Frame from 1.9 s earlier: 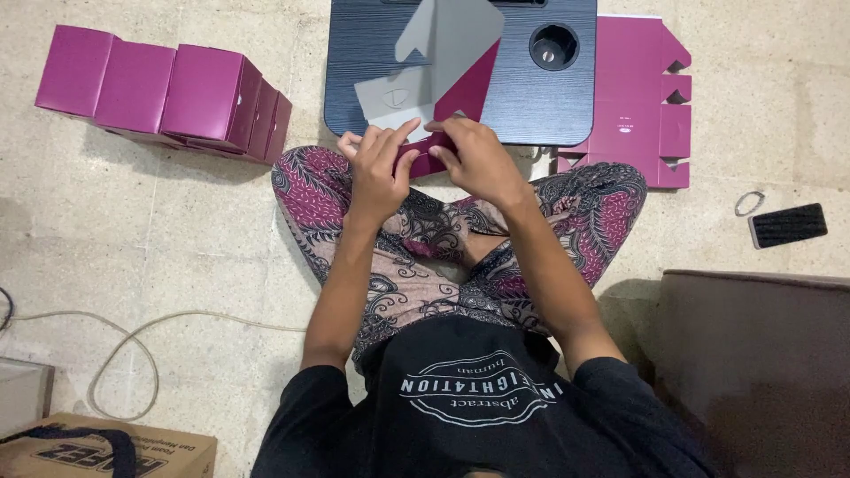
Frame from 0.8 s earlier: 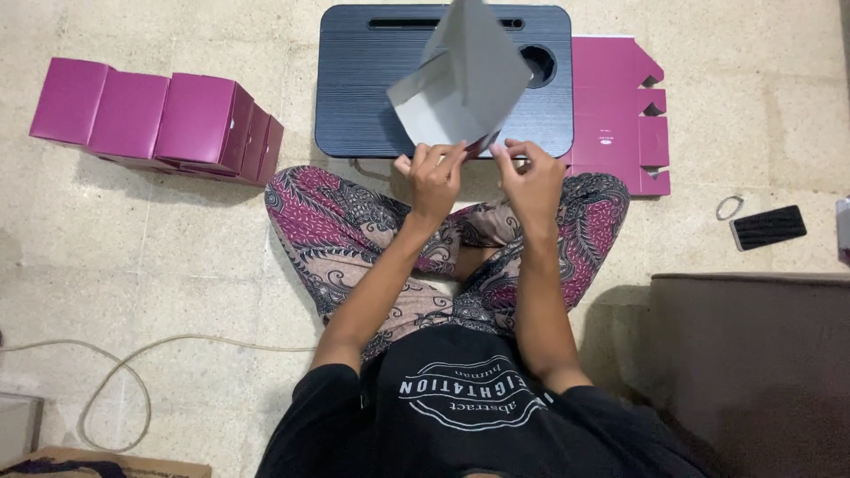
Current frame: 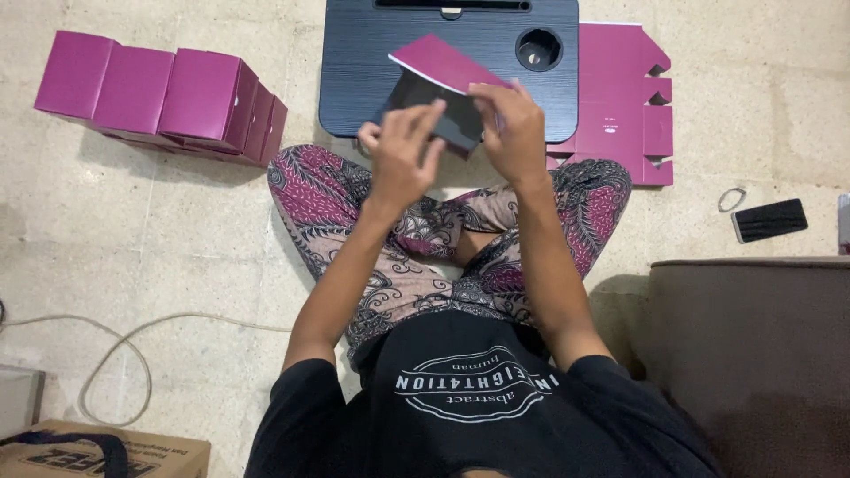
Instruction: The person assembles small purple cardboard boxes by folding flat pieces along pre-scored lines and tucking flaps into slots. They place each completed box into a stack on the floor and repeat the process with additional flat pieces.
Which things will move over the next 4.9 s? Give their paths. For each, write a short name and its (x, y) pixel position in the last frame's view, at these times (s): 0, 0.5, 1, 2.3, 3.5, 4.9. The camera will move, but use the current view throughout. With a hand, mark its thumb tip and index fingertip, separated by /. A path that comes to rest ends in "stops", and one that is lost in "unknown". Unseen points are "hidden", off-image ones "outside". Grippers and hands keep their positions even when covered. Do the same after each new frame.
purple cardboard box: (441, 96) (468, 273) (465, 302) (452, 245) (447, 93) (445, 90)
left hand: (442, 138)/(442, 100) (413, 179)/(424, 172) (419, 229)/(431, 217) (415, 196)/(405, 173) (394, 96)/(396, 119) (386, 102)/(387, 104)
right hand: (475, 100)/(468, 89) (492, 174)/(493, 144) (495, 227)/(488, 217) (495, 213)/(496, 191) (502, 78)/(505, 91) (509, 70)/(511, 77)

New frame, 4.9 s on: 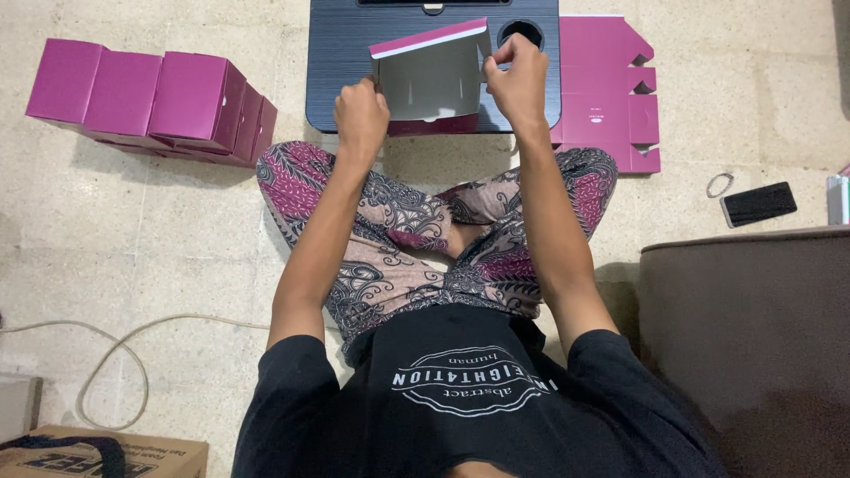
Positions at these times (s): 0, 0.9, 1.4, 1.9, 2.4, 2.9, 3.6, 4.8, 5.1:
left hand: (374, 97)/(375, 99) (379, 97)/(385, 98) (392, 100)/(387, 100) (406, 111)/(378, 55) (411, 111)/(379, 58) (410, 114)/(379, 58) (409, 112)/(379, 58) (372, 85)/(378, 70) (390, 61)/(368, 25)
right hand: (492, 59)/(494, 66) (493, 65)/(491, 64) (491, 73)/(497, 48) (497, 48)/(503, 63) (499, 51)/(496, 65) (499, 53)/(502, 65) (500, 55)/(503, 66) (494, 80)/(500, 86) (468, 99)/(489, 104)

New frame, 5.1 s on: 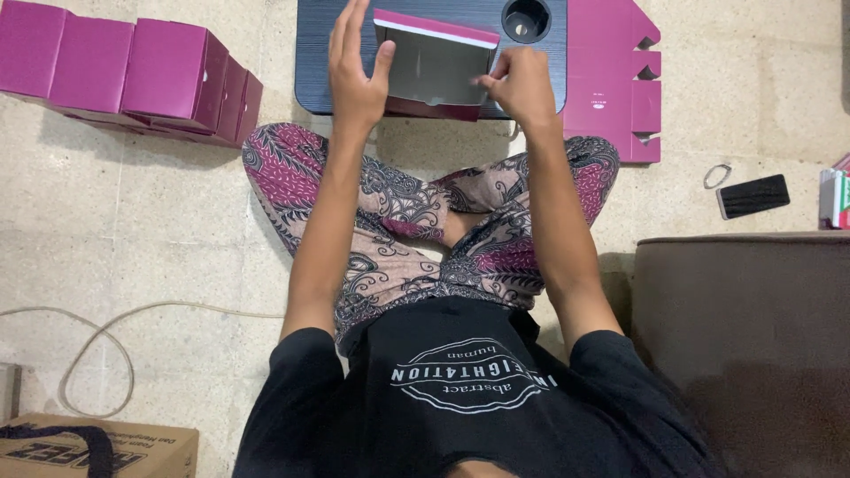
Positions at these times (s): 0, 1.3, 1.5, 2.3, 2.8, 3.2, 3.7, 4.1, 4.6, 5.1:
purple cardboard box: (433, 68) (436, 63) (437, 64) (395, 102) (137, 217) (101, 172) (91, 159) (97, 159) stops
left hand: (389, 39)/outside (394, 97)/(404, 90) (393, 102)/(403, 92) (361, 148)/(320, 108) (149, 251)/(144, 257) (102, 191)/(91, 210) (89, 179)/(82, 194) (95, 184)/(92, 189) (206, 156)/(194, 146) (544, 126)/(555, 121)
right hand: (470, 82)/(493, 89) (472, 102)/(464, 83) (469, 104)/(464, 86) (434, 121)/(448, 83) (403, 168)/(397, 158) (425, 159)/(419, 152) (422, 157)/(417, 153) (420, 157)/(413, 153) (415, 162)/(409, 156) (581, 76)/(583, 73)

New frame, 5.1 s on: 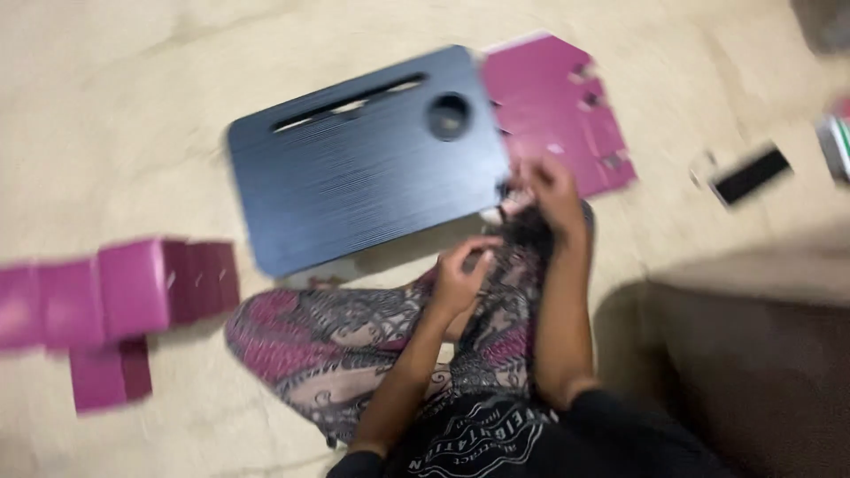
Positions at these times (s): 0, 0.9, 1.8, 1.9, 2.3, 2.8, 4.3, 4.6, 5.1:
flat purple and white box blank: (555, 119) (562, 103) (569, 88) (572, 90) (620, 5) (387, 208) (366, 193) (371, 208) (361, 212)
left hand: (490, 251)/(498, 242) (531, 172)/(496, 148) (547, 165)/(520, 146) (558, 173)/(532, 144) (508, 283)/(508, 264) (368, 298)/(383, 266) (336, 115)/(328, 112) (351, 202)/(346, 154) (379, 210)/(353, 168)
right hand: (511, 176)/(513, 168) (603, 111)/(620, 102) (624, 97)/(634, 101) (636, 94)/(644, 99) (539, 104)/(548, 97) (317, 264)/(332, 247) (342, 228)/(345, 178) (359, 235)/(355, 204) (360, 184)/(351, 150)

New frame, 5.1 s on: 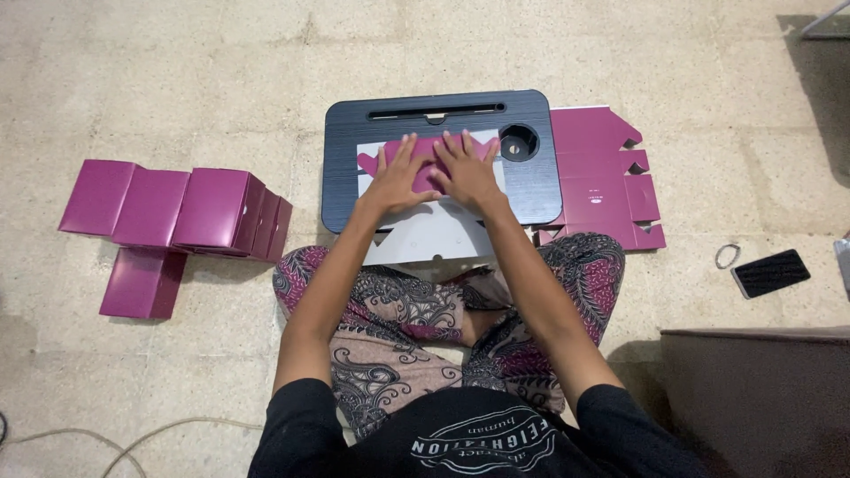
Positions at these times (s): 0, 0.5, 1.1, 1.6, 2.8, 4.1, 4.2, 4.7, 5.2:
flat purple and white box blank: (430, 193) (430, 199) (432, 188) (431, 207) (442, 202) (442, 161) (442, 166) (438, 151) (430, 132)
left hand: (446, 196)/(432, 158) (443, 222)/(428, 149) (387, 123)/(414, 108) (420, 227)/(437, 225) (367, 208)/(378, 163) (451, 270)/(454, 215) (436, 257)/(450, 228) (434, 210)/(435, 204) (429, 183)/(428, 168)
right hand: (433, 173)/(434, 144) (437, 176)/(438, 142) (407, 207)/(415, 173) (428, 275)/(428, 256) (514, 189)/(496, 147) (497, 175)/(540, 136) (442, 250)/(455, 202) (446, 207)/(443, 198) (435, 174)/(435, 155)

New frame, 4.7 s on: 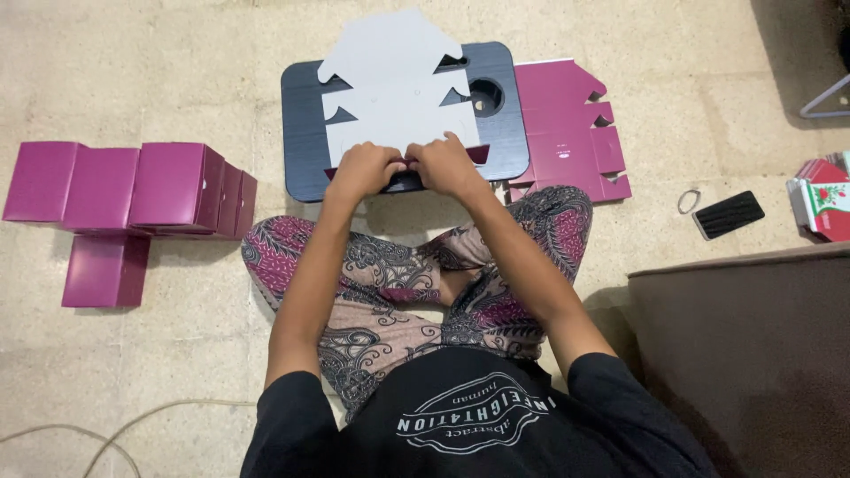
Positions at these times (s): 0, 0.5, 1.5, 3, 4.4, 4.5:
flat purple and white box blank: (400, 106) (390, 87) (393, 92) (381, 164) (366, 143) (365, 143)
left hand: (401, 168)/(402, 162) (393, 140)/(391, 125) (401, 195)/(402, 149) (459, 256)/(453, 221) (453, 82)/(441, 56) (450, 75)/(441, 55)
right hand: (413, 165)/(409, 156) (399, 131)/(397, 111) (397, 189)/(401, 156) (463, 164)/(471, 136) (426, 135)/(425, 115) (425, 135)/(425, 118)

